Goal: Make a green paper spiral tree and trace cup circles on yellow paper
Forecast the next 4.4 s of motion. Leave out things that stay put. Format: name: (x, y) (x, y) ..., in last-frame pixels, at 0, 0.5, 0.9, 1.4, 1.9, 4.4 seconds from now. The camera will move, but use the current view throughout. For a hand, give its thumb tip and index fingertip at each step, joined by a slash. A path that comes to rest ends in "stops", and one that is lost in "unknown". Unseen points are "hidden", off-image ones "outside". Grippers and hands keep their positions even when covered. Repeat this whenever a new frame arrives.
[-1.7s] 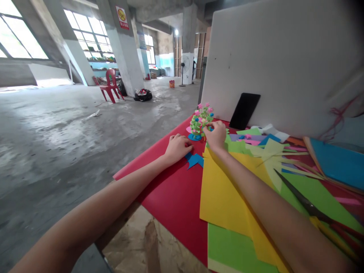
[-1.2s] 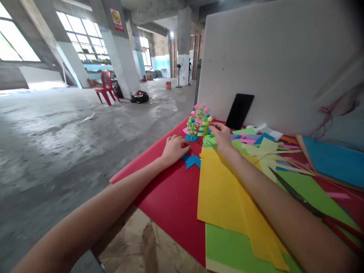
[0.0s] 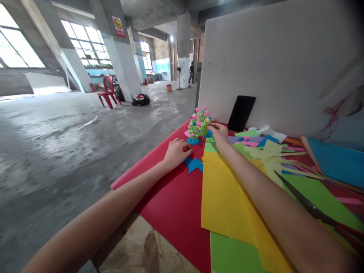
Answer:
green paper spiral tree: (204, 127) (203, 129) (201, 129) (202, 130) (201, 134) (210, 142)
left hand: (192, 149)/(191, 151) (192, 149)/(191, 151) (192, 150)/(191, 151) (192, 150)/(191, 152) (192, 149)/(192, 151) (242, 232)/(259, 225)
right hand: (209, 122)/(208, 123) (207, 123)/(207, 123) (205, 123)/(205, 123) (206, 124)/(207, 124) (207, 127)/(207, 126) outside

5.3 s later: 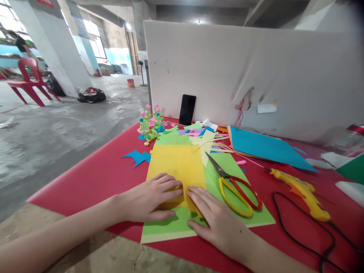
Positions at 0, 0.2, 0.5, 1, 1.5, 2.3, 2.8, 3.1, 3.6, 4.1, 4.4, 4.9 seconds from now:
yellow paper offcuts: (191, 173) (192, 171) (200, 168) (195, 171) (198, 171) (197, 177) (185, 192) (182, 196) (177, 202) (211, 173) (195, 200) (191, 210)
left hand: (174, 215)/(185, 194) (176, 217)/(191, 192) (175, 218)/(187, 200) (175, 221)/(192, 195) (174, 218)/(189, 198) (170, 189)/(181, 178) (168, 189)/(188, 180) (161, 186)/(178, 188) (161, 154)/(167, 152) unknown
right hand: (192, 218)/(186, 192) (206, 200)/(193, 183) (219, 187)/(211, 172) (198, 196)/(192, 180) (212, 186)/(199, 172) (214, 202)/(207, 191) (223, 225)/(194, 204) (224, 225)/(193, 209) (219, 231)/(193, 222) (244, 199)/(223, 182) (230, 222)/(203, 208) (218, 223)/(200, 212)

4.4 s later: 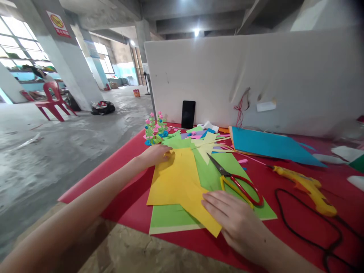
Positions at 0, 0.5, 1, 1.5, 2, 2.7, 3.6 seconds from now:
yellow paper offcuts: (196, 197) (195, 206) (201, 213) (210, 195) (200, 197) (256, 128) (255, 142)
left hand: (170, 157)/(172, 151) (179, 177)/(182, 176) (193, 201)/(196, 203) (183, 195)/(192, 195) (178, 194)/(187, 191) (174, 193)/(186, 192) (178, 196)/(187, 196)
right hand: (227, 214)/(202, 203) (217, 217)/(201, 207) (213, 215)/(201, 205) (225, 200)/(215, 196) (206, 204)/(201, 200) (278, 123)/(278, 123) (263, 150)/(257, 144)

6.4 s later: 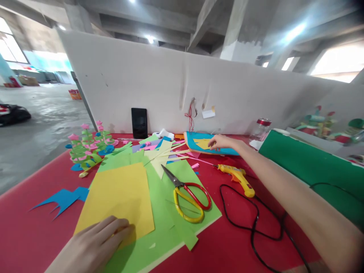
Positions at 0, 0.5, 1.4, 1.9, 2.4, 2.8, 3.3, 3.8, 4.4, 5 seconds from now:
scissors with red and yellow handles: (181, 187) (181, 186) (179, 179) (180, 179) (181, 178) (181, 177) (183, 181) (187, 184) (170, 171) (171, 164)
right hand: (209, 149)/(209, 147) (186, 188)/(190, 190) (185, 196)/(184, 196) (190, 193)/(189, 192) (195, 191)/(198, 189) (195, 190)/(200, 188) (201, 191)/(201, 187) (199, 196)/(191, 179) (172, 177)/(172, 169) (181, 169)/(183, 165)

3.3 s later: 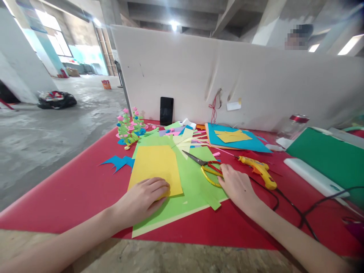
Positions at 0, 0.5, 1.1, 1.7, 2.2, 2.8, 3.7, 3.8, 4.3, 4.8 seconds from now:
large yellow paper sheet: (156, 168) (156, 168) (156, 168) (156, 168) (156, 168) (158, 168) (169, 179) (173, 181) (186, 189) (185, 190)
scissors with red and yellow handles: (205, 165) (209, 167) (194, 154) (194, 149) (194, 149) (199, 148) stops
left hand: (166, 196)/(172, 193) (165, 198)/(171, 194) (165, 198)/(171, 195) (164, 197)/(172, 195) (162, 195)/(170, 186) (159, 195)/(166, 191) (166, 218)/(188, 205) (167, 217)/(188, 202) (168, 211)/(185, 194) (170, 212)/(182, 205)
right hand: (222, 174)/(222, 172) (219, 178)/(212, 164) (195, 160)/(195, 153) (203, 154)/(205, 152) (202, 152)/(204, 150) (198, 186)/(190, 172) (202, 198)/(192, 190) (206, 195)/(196, 189) (219, 189)/(211, 190) (217, 192)/(210, 191)

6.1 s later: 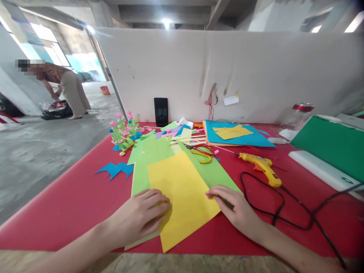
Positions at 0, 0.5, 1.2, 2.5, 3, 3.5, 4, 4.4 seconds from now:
large yellow paper sheet: (181, 196) (181, 196) (178, 198) (170, 199) (183, 193) (182, 192) (182, 197) (182, 197)
green paper strip: (208, 201) (208, 201) (208, 201) (208, 201) (206, 175) (196, 156) (172, 153) (171, 145)
left hand: (162, 215)/(175, 205) (163, 214)/(174, 210) (163, 214)/(174, 211) (163, 213)/(171, 212) (162, 213)/(174, 211) stops
right hand: (216, 198)/(208, 197) (216, 199)/(207, 198) (220, 223)/(205, 212) (215, 252)/(197, 240) (208, 184)/(202, 165) (203, 155)/(191, 151) (187, 123)/(187, 123) (185, 136)/(187, 133)

